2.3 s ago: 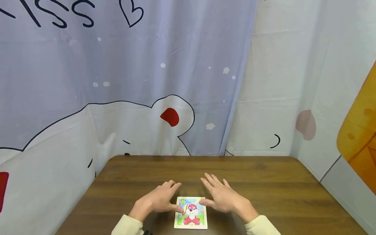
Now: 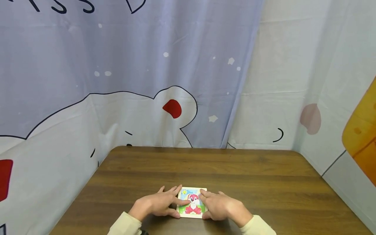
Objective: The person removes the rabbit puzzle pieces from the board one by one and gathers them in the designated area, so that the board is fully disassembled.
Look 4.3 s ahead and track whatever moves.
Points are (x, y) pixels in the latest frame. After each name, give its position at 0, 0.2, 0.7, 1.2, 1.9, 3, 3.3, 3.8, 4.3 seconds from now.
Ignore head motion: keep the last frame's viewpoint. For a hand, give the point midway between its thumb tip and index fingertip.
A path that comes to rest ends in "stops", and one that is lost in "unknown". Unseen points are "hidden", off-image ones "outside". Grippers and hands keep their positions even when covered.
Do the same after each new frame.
right hand: (197, 204) (197, 204) (187, 200) (183, 192) (180, 193) (182, 190) stops

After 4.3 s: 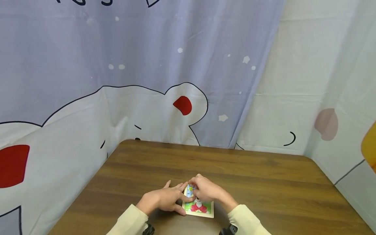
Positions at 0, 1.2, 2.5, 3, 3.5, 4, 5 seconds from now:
blue corner puzzle piece with yellow spot: (191, 188) (214, 178) (227, 188) stops
right hand: (189, 189) (212, 175) (223, 184) (212, 181) (195, 191) stops

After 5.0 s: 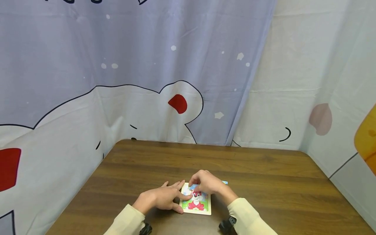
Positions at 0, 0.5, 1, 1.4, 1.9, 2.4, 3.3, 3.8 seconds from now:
blue and red edge puzzle piece: (194, 188) (196, 188) (208, 180) (224, 182) (234, 184) stops
right hand: (191, 187) (192, 185) (205, 177) (221, 179) (231, 182) stops

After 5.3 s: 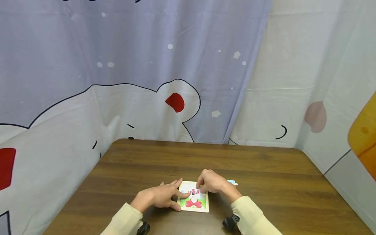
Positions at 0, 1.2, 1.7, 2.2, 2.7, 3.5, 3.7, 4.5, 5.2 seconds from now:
yellow and blue corner puzzle piece: hidden (200, 185) (204, 184) (223, 179) (239, 183) (240, 185) (239, 184) (242, 187) (243, 188)
right hand: (198, 189) (197, 186) (200, 181) (220, 175) (234, 181) (237, 183) (235, 183) (236, 182) (232, 183)

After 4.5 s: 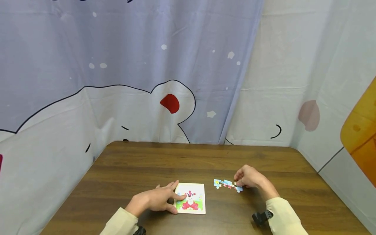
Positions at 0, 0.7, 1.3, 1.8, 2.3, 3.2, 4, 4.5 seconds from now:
right hand: (232, 183) (228, 184) (233, 185) (234, 185) (233, 185) (227, 180) (185, 195) (185, 194)

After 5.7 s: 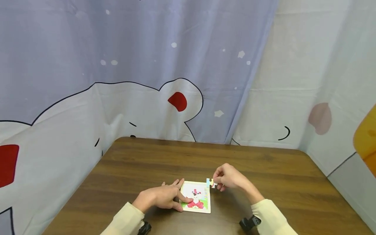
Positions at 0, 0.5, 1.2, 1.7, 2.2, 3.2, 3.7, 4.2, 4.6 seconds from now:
rabbit ear puzzle piece: (211, 183) (223, 193) (223, 193) (224, 194) hidden hidden hidden hidden hidden
right hand: (211, 181) (223, 189) (223, 193) (225, 186) (207, 190) (193, 192) stops

